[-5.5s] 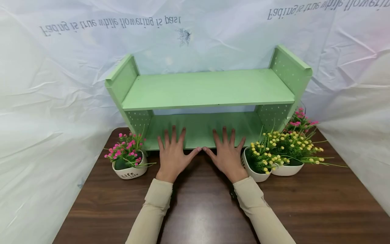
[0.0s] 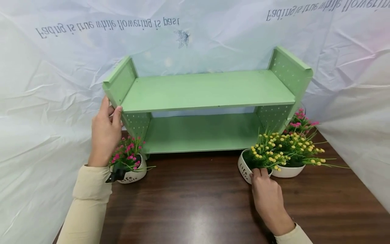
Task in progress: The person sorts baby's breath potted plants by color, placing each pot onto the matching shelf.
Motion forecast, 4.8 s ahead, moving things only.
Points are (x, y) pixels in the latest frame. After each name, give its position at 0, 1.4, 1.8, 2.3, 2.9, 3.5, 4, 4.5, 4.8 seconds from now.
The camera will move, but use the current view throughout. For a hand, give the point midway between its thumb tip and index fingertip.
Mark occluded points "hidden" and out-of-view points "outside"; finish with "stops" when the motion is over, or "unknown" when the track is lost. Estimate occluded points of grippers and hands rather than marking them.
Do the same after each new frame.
yellow baby's breath in white pot: (258, 161) (254, 144) (248, 135) (229, 119) (204, 90) (173, 73) (161, 71) stops
right hand: (255, 178) (264, 165) (260, 155) (244, 140) (218, 109) (186, 89) (172, 85) stops

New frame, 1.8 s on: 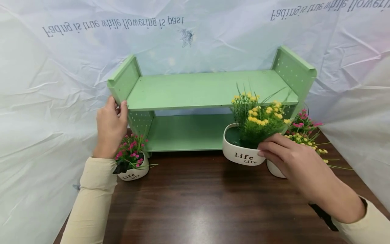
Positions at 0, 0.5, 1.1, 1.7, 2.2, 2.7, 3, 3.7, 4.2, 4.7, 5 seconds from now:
yellow baby's breath in white pot: (250, 135) (232, 118) (207, 90) (177, 72) (165, 70) stops
left hand: (123, 101) (123, 102) (123, 103) (123, 103) (123, 103) (123, 104) (123, 104) (122, 105) (122, 105) (120, 95) (118, 88)
right hand: (262, 154) (247, 139) (221, 109) (190, 88) (176, 84) (173, 81) (174, 82) (180, 84) (224, 88) (272, 115) (293, 132)

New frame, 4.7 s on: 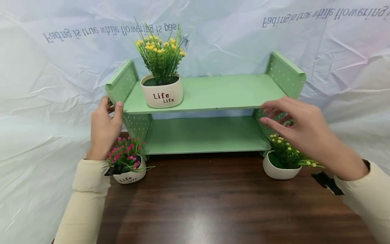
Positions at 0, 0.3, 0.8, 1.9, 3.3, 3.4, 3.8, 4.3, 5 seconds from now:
yellow baby's breath with long leaves in white pot: (285, 157) (285, 157) (285, 157) (284, 154) (269, 161) (269, 161) (269, 162) (265, 163) (258, 165)
right hand: (263, 117) (284, 133) (284, 176) (302, 174) (281, 179) (279, 178) (290, 177) (283, 177) (261, 185)

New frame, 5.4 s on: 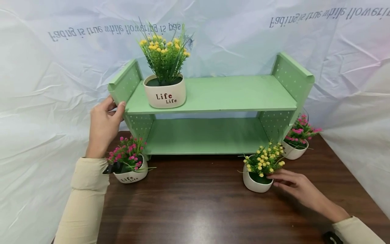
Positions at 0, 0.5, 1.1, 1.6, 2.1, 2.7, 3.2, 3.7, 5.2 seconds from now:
yellow baby's breath with long leaves in white pot: (261, 169) (255, 169) (250, 166) (251, 166) (250, 166) (253, 163) (253, 161) (254, 162) (257, 95)
left hand: (123, 98) (123, 99) (124, 99) (124, 100) (124, 100) (124, 100) (124, 101) (120, 105) (125, 109)
right hand: (275, 184) (265, 185) (259, 186) (277, 181) (270, 179) (265, 180) (265, 178) (266, 178) (278, 113)

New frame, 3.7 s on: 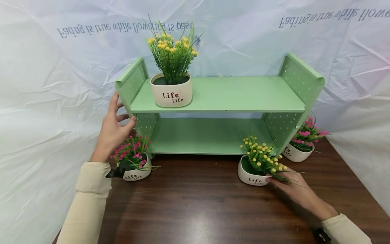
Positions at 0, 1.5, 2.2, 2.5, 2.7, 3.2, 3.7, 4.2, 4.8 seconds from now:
yellow baby's breath with long leaves in white pot: (258, 163) (265, 96) (245, 72) (242, 72) (242, 72) (240, 73) (240, 72) (240, 72) (244, 71)
left hand: (127, 103) (132, 107) stops
right hand: (270, 180) (287, 115) (261, 87) (257, 87) (256, 87) (254, 87) (253, 86) (253, 86) (256, 85)

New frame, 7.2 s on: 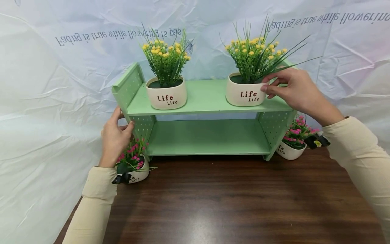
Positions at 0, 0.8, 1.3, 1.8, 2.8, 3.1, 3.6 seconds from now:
right hand: (264, 86) (265, 86) (285, 96) (304, 135) (296, 155) (296, 154) (297, 148)

